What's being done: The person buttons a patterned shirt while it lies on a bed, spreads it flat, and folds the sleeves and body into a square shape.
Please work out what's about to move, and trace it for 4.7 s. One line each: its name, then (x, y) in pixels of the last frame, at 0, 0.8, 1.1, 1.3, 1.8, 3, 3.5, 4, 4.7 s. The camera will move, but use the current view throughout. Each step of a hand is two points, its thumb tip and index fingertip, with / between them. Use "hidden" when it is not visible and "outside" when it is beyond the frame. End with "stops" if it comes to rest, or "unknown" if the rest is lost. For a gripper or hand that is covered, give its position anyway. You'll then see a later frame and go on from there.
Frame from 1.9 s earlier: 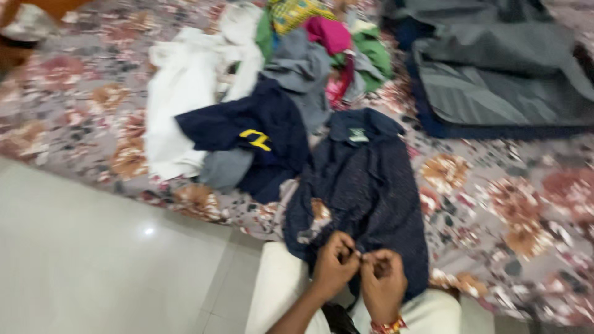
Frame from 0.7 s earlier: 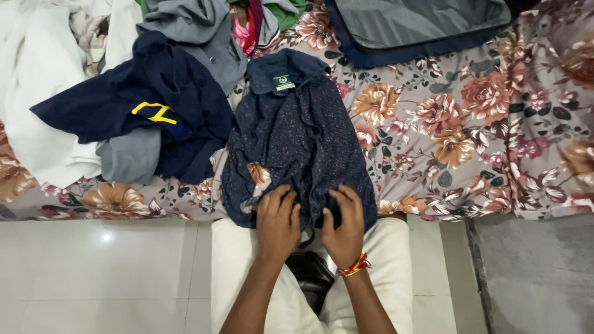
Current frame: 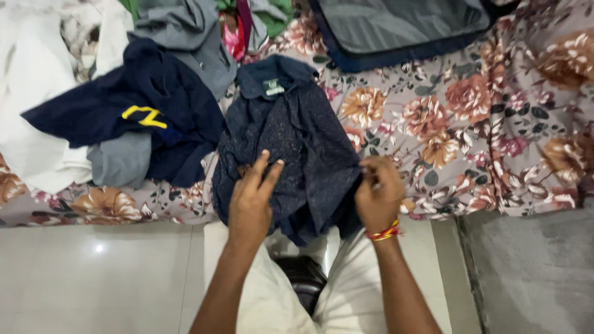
navy patterned button-up shirt: (286, 148) (298, 147) (299, 145) (297, 148) (300, 147) (300, 145) (296, 144) stops
left hand: (260, 196)/(279, 163) (293, 196)/(287, 175) (273, 194)/(281, 168) (269, 199)/(280, 172) (299, 201)/(298, 187) (300, 207)/(301, 200) (302, 209)/(301, 200) (300, 208)/(300, 203) (297, 210)/(299, 202)
right hand: (369, 170)/(366, 164) (315, 206)/(324, 184) (307, 218)/(324, 194) (299, 214)/(318, 194) (322, 199)/(326, 194) (309, 208)/(321, 195) (311, 209)/(310, 204) stops

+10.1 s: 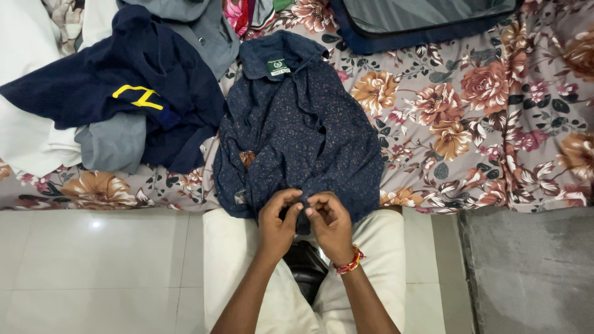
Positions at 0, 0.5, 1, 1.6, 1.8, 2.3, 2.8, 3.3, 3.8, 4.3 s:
navy patterned button-up shirt: (298, 129) (297, 130) (298, 129) (303, 134) (302, 135) (335, 110) (458, 50) (318, 193) (309, 204) (383, 155)
left hand: (300, 204)/(299, 192) (302, 205)/(303, 193) (293, 202)/(294, 199) (248, 118)/(242, 95) (244, 120)/(248, 84) (191, 55)/(215, 20) outside (201, 174)/(183, 169) (176, 151)/(177, 146) (29, 118)/(35, 114)
right hand: (307, 209)/(308, 201) (320, 212)/(325, 205) (331, 211)/(334, 197) (357, 97)/(360, 87) (342, 89)/(347, 80) (464, 23)/(461, 18) outside (481, 145)/(473, 129) (428, 215)/(414, 191) outside

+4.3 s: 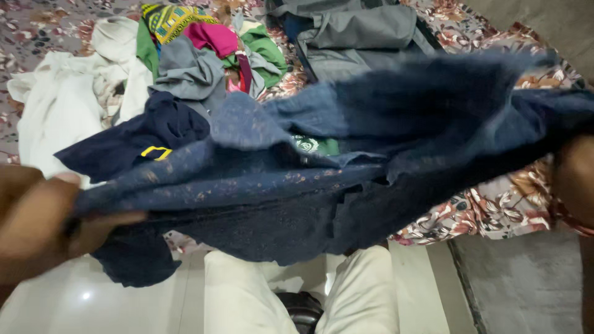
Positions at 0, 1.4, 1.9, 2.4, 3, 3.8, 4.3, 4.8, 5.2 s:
navy patterned button-up shirt: (311, 176) (271, 150) (276, 190) (273, 183) (277, 188) (280, 199) (279, 199) (286, 204) (287, 203)
left hand: (107, 167)/(108, 165) (129, 79)/(146, 53) (207, 137)/(210, 119) (247, 184)/(249, 163) (263, 226)/(262, 205) (269, 302)/(274, 266) (199, 260)/(204, 254) (201, 313)/(216, 291) (203, 286)/(215, 266)
right hand: (522, 132)/(534, 118) (421, 63)/(428, 46) (341, 134)/(337, 127) (329, 179)/(329, 173) (337, 242)/(354, 229) (362, 275)/(372, 230) (393, 256)/(398, 241) (394, 276)/(396, 266) (412, 227)/(414, 222)

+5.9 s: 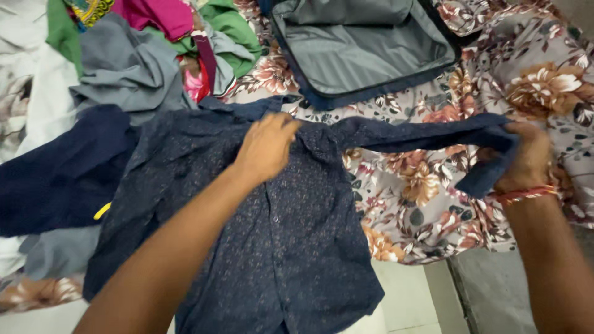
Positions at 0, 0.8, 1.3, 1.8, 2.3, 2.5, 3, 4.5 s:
navy patterned button-up shirt: (271, 218) (273, 199) (264, 204) (251, 188) (256, 213) (257, 212) (262, 215) (256, 232)
left hand: (291, 143)/(296, 126) (254, 126)/(250, 107) (290, 183)/(300, 161) (229, 226)/(254, 188) (175, 250)/(160, 246) (161, 259)/(150, 250) (198, 299)/(184, 286) (186, 322)/(130, 273)
right hand: (510, 125)/(500, 125) (537, 93)/(529, 91) (499, 97)/(492, 69) (280, 262)/(241, 243) (334, 163)/(317, 137) (330, 137)/(321, 130) (294, 154)/(293, 127) (250, 333)/(252, 275)

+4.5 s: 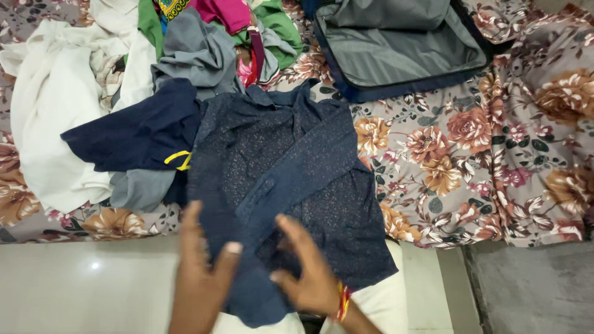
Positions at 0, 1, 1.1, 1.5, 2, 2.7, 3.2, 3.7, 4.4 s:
left hand: (233, 244)/(194, 199) (229, 167)/(250, 137) (227, 147)/(250, 122) (230, 118)/(238, 112) (246, 162)/(252, 115) (227, 173)/(245, 139) (237, 169)/(249, 142) (251, 140)/(242, 110) (234, 124)/(235, 100)
right hand: (280, 273)/(285, 223) (392, 270)/(373, 242) (369, 282)/(381, 243) (392, 268)/(383, 265) (416, 267)/(393, 256) (363, 275)/(377, 255) (382, 266)/(390, 254) (408, 259)/(413, 251) (331, 118)/(326, 98)

